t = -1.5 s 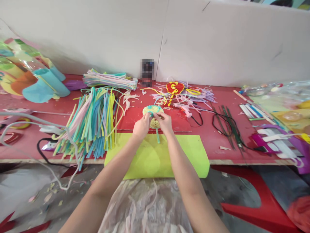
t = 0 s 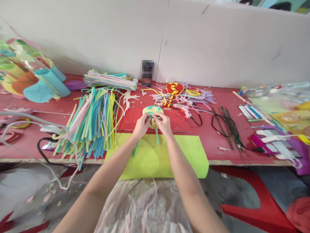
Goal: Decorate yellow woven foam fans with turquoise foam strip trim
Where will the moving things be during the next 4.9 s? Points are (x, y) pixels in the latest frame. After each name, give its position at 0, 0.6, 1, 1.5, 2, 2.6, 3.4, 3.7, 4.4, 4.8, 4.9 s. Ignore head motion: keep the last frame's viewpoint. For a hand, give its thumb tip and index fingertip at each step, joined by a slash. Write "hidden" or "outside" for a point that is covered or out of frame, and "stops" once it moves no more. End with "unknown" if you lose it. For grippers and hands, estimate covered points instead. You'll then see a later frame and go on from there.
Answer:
turquoise foam strip: (136, 148) (137, 142) (138, 142) (142, 138) (148, 138) (145, 138) (144, 137) (144, 138) (143, 137) (149, 137) (149, 137)
left hand: (151, 118)/(151, 120) (151, 118)/(151, 121) (151, 118)/(151, 120) (151, 118)/(151, 120) (150, 117)/(151, 121) (151, 119)/(151, 120) (148, 117)/(149, 117) (148, 117)/(149, 118) (148, 117)/(147, 116) stops

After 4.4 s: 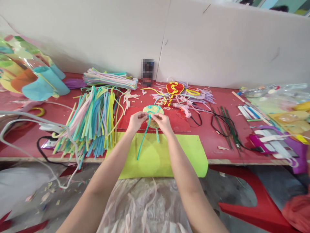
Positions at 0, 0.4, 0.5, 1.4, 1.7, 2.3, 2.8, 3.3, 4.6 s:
turquoise foam strip: (144, 137) (150, 137) (150, 137) (150, 137) (154, 137) (152, 139) (153, 138) (150, 137) (150, 136)
left hand: (149, 116)/(148, 115) (148, 115)/(147, 114) (147, 115)/(146, 114) (148, 115)/(148, 115) (149, 116)/(149, 116) (148, 117)/(149, 117) (150, 117)/(150, 117) (148, 116)/(149, 117) (152, 119)/(151, 120)

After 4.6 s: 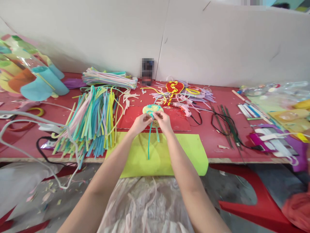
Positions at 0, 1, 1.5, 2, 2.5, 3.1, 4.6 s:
turquoise foam strip: (150, 136) (126, 119) (153, 113) (152, 114) (131, 110) (139, 107) (148, 130)
left hand: (152, 118)/(151, 120) (151, 115)/(154, 113) (151, 115)/(154, 113) (151, 115)/(151, 114) (152, 113)/(154, 110) (150, 112)/(152, 112) (158, 113)/(154, 110)
right hand: (154, 114)/(154, 114) (156, 114)/(154, 111) (155, 115)/(157, 113) (155, 116)/(156, 113) (157, 113)/(157, 113) (161, 110)/(160, 111) (158, 112)/(157, 111)

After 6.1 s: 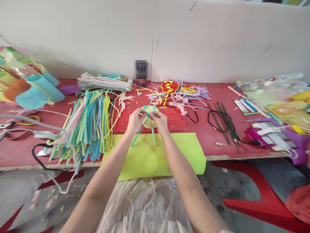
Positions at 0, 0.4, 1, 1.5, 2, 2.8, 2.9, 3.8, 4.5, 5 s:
turquoise foam strip: (139, 131) (137, 132) (138, 133) (140, 133) (139, 133) (140, 134) (141, 134) (144, 133) (153, 131) (154, 132)
right hand: (150, 113)/(151, 113) (149, 114)/(148, 113) (148, 116)/(147, 115) (146, 118)/(145, 116) (145, 118)/(145, 117) (145, 120)/(146, 118) (146, 119)/(146, 118) stops

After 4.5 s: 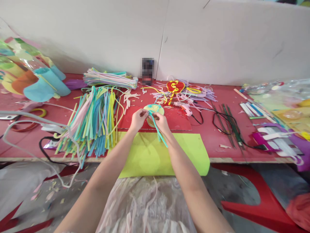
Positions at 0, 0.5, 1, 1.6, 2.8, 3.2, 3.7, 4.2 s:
turquoise foam strip: (158, 130) (159, 131) (157, 129) (154, 132) (159, 131) (156, 132) (155, 132) (152, 135)

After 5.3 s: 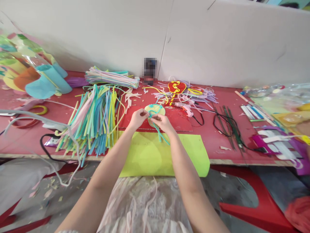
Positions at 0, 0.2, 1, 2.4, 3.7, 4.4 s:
turquoise foam strip: (159, 131) (159, 130) (162, 114) (161, 118) stops
right hand: (151, 119)/(151, 118) (152, 119)/(152, 118) (155, 115)/(154, 115) stops

